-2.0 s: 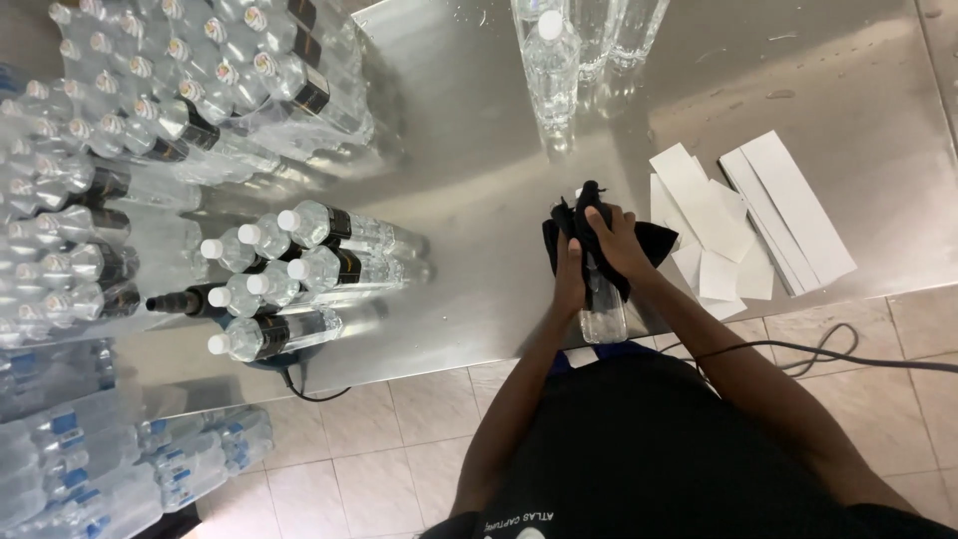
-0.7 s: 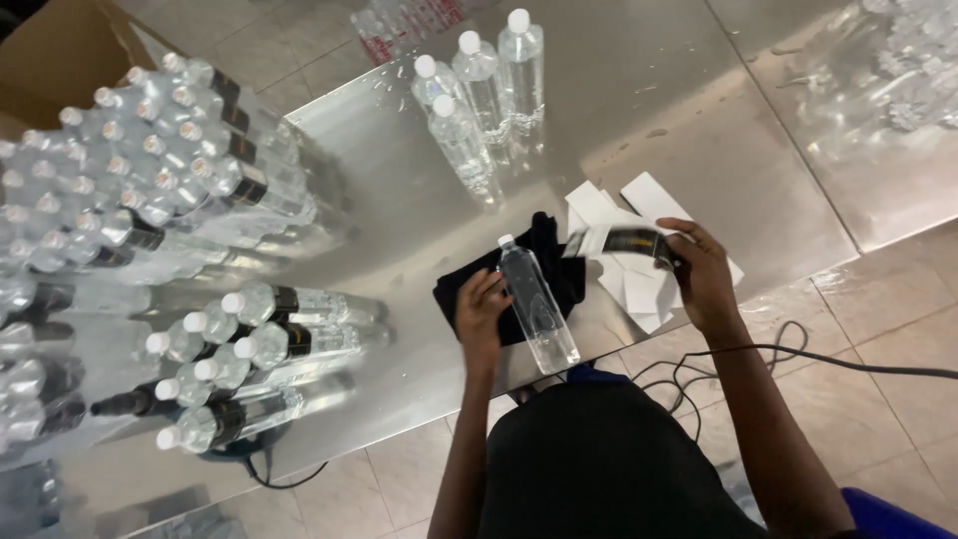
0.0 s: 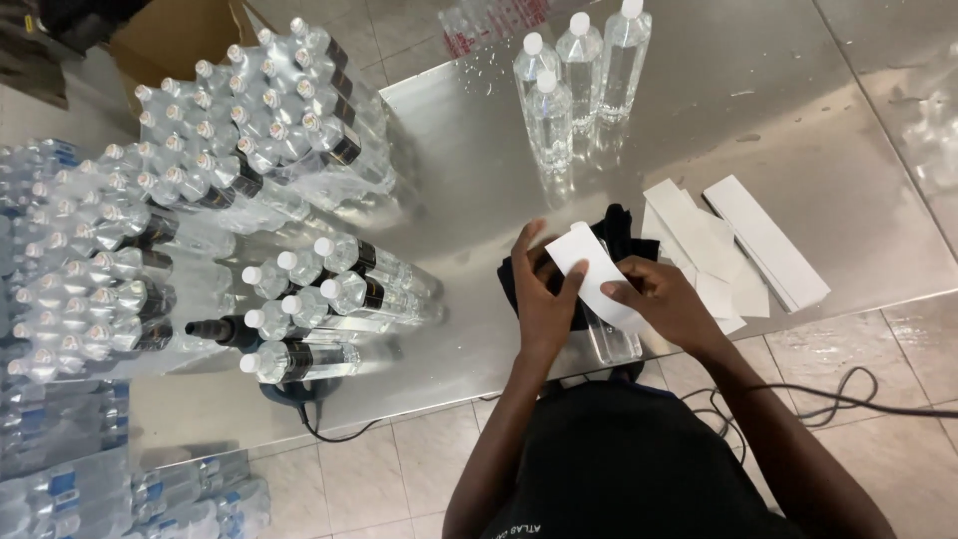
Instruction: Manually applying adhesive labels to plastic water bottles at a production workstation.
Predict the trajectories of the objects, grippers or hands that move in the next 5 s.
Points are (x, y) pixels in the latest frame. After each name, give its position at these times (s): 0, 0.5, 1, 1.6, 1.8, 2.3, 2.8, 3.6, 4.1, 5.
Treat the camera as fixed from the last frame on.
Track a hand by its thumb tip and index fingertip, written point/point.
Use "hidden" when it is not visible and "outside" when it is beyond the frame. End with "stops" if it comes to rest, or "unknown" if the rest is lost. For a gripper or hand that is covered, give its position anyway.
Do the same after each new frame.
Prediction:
black adhesive label with white back: (597, 277) (604, 305) (639, 304) (713, 286) (737, 288) (756, 280) (846, 232) (716, 283) (618, 275) (677, 262)
white label backing paper strip: hidden hidden hidden hidden hidden hidden hidden hidden (577, 271) (610, 248)
left hand: (585, 263)/(543, 226) (598, 307)/(607, 271) (638, 298)/(635, 253) (727, 270)/(723, 234) (743, 255)/(750, 231) (661, 229)/(663, 230) (812, 270)/(812, 237) (677, 297)/(691, 287) (559, 279)/(575, 280) (607, 256)/(623, 282)
right hand: (603, 286)/(603, 283) (605, 316)/(607, 290) (650, 308)/(636, 283) (732, 290)/(708, 262) (739, 282)/(724, 265) (782, 263)/(775, 264) (839, 247)/(823, 244) (695, 299)/(690, 287) (746, 302)/(642, 284) (722, 253)/(681, 275)

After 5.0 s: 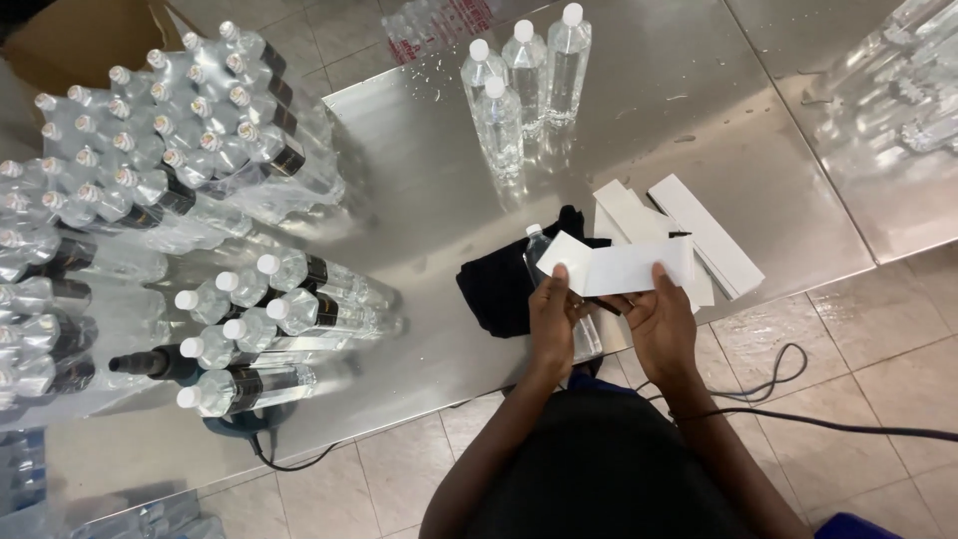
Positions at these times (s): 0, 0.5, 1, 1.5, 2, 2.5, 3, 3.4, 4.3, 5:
black adhesive label with white back: (629, 266) (676, 245) (715, 232) (726, 231) (738, 230) (739, 232) (739, 244) (749, 243) (736, 257) (666, 228)
white label backing paper strip: (564, 256) (599, 239) (653, 217) (656, 225) (676, 219) (672, 216) (668, 240) (690, 228) (673, 245) hidden
left hand: (562, 264)/(580, 289) (586, 243)/(604, 251) (660, 253)/(660, 256) (694, 255)/(684, 252) (687, 242)/(691, 267) (686, 242)/(693, 251) (654, 246)/(665, 249) (694, 260)/(697, 276) (674, 274)/(680, 270) (675, 260)/(663, 234)
right hand: (669, 256)/(633, 279) (676, 243)/(667, 237) (717, 225)/(704, 225) (713, 233)/(716, 231) (732, 230)/(725, 226) (745, 233)/(728, 228) (764, 232)/(761, 251) (765, 243)/(750, 233) (766, 250)/(757, 258) (675, 255)/(670, 231)

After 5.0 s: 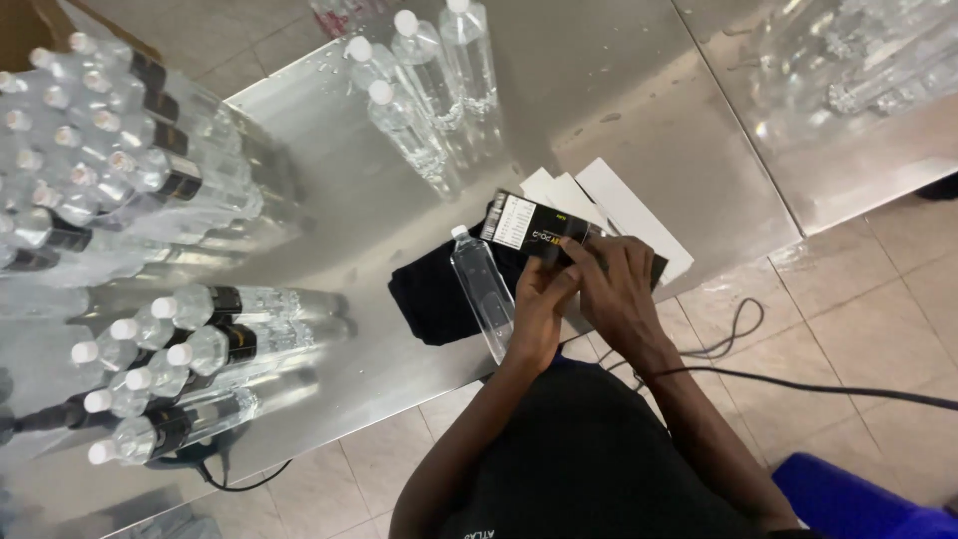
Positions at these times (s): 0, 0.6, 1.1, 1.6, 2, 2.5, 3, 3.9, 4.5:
clear plastic water bottle with white cap: (486, 293) (486, 293) (486, 293) (486, 293) (486, 293) (486, 293) (489, 302) (440, 327) (423, 376)
black adhesive label with white back: (566, 237) (517, 360) (475, 293) (481, 270) (480, 267) (479, 269) (482, 273) (434, 307) (426, 369)
left hand: (575, 271)/(566, 242) (498, 343)/(511, 335) (461, 314)/(465, 303) (450, 272)/(445, 285) (453, 266)/(444, 280) (453, 269)/(442, 279) (459, 268)/(452, 279) (389, 307)/(376, 288) (378, 349)/(367, 325)
right hand: (578, 263)/(567, 242) (511, 322)/(515, 320) (483, 278)/(493, 282) (483, 246)/(505, 246) (480, 243)/(500, 246) (478, 243)/(496, 249) (479, 252)/(497, 268) (449, 331)/(444, 296) (416, 442)/(434, 348)

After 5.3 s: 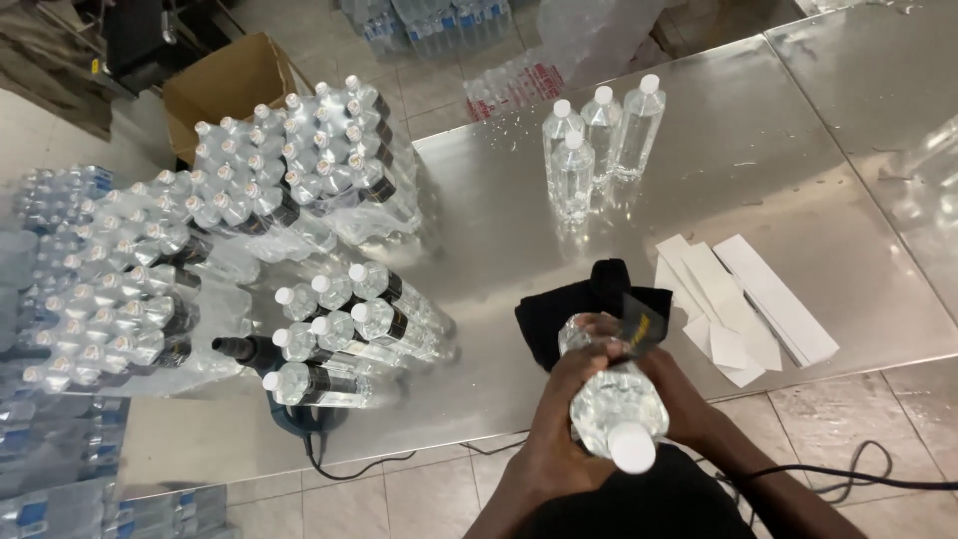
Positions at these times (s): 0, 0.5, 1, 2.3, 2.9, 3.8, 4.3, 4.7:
clear plastic water bottle with white cap: (611, 401) (561, 474) (378, 423) (361, 380) stops
clear plastic water bottle with white cap: (573, 177) (573, 177) (573, 177) (571, 191) (590, 323) (593, 328) stops
black adhesive label with white back: (629, 344) (548, 457) hidden (355, 381) stops
left hand: (643, 447)/(605, 364) (575, 516)/(565, 443) (403, 406)/(350, 411) (388, 404)/(324, 422) (542, 316)/(534, 311) (546, 310)/(538, 301) (559, 332)/(558, 319) (570, 313)/(564, 295)
right hand: (596, 395)/(590, 332) (569, 463)/(512, 425) (518, 414)/(505, 377) (556, 212)/(603, 172) (577, 346)/(601, 323) (627, 327)/(626, 320) (586, 349)/(576, 342) (582, 332)/(580, 293)

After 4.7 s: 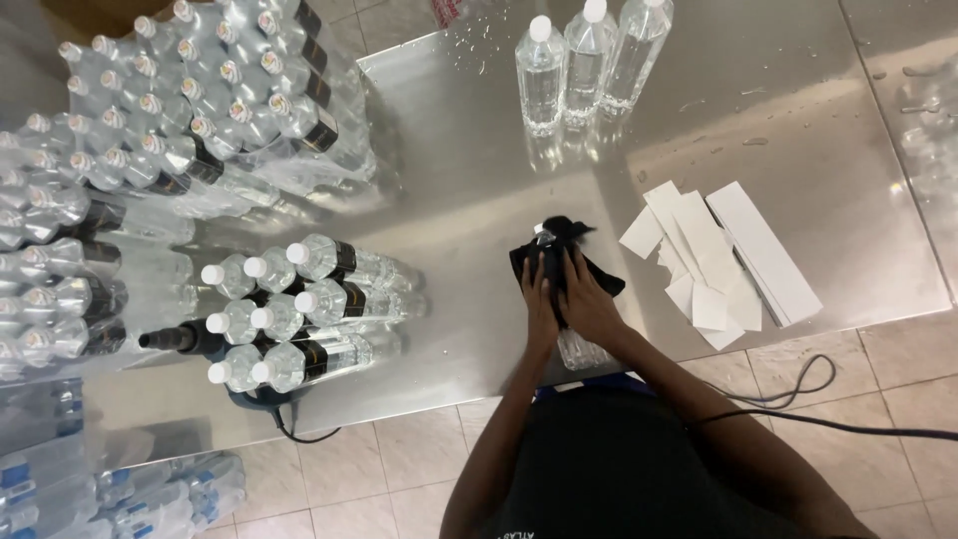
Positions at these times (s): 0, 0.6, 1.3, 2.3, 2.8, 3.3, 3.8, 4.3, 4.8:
black cloth: (563, 266) (559, 273) (567, 290) (555, 287) stops
black adhesive label with white back: hidden hidden hidden (751, 257) (751, 259) (659, 372) (661, 317) (664, 352) (685, 365)
left hand: (544, 276)/(539, 252) (530, 259)/(524, 243) (533, 280)/(537, 268) (485, 307)/(472, 292) (625, 313)/(615, 275) (631, 319)/(630, 309) (663, 339)/(675, 299) (660, 345)/(673, 317) (673, 342)/(696, 325)
right hand: (557, 295)/(556, 252) (543, 297)/(534, 261) (551, 310)/(569, 266) (737, 268)/(743, 255) (774, 281)/(769, 262) (686, 335)/(647, 335) (663, 334)/(659, 319) (666, 351)/(655, 338) (686, 361)/(676, 347)

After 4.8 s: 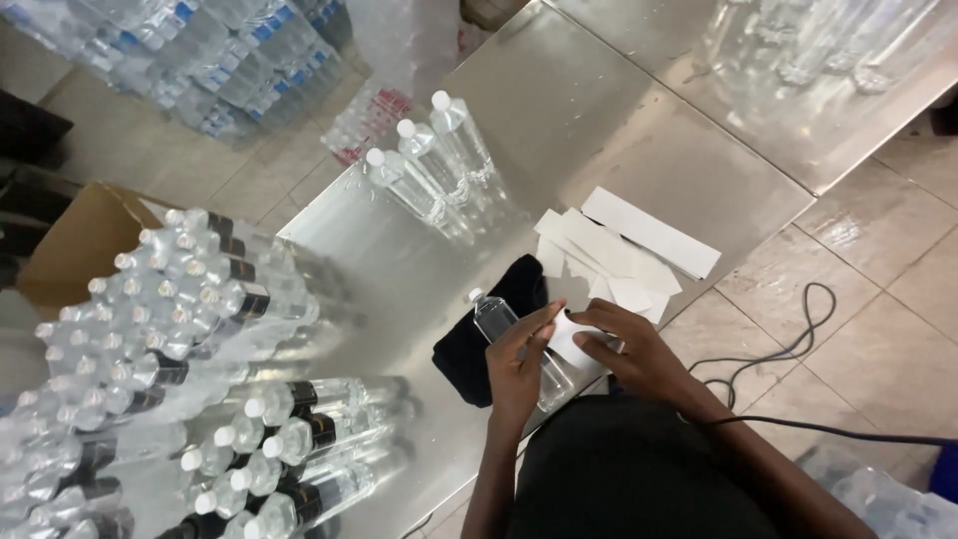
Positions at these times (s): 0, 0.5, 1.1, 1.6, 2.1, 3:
black adhesive label with white back: (575, 337) (593, 324) (611, 320) (677, 282) (654, 253) (633, 277)
left hand: (555, 323)/(560, 301) (579, 325)/(581, 296) (583, 305)/(595, 294) (594, 245)/(580, 225) (649, 276)/(631, 246) (572, 284)/(584, 282)
right hand: (577, 333)/(567, 327) (585, 325)/(588, 320) (618, 320)/(610, 317) (682, 239)/(676, 240) (655, 268)/(657, 257) (654, 287)/(642, 281)

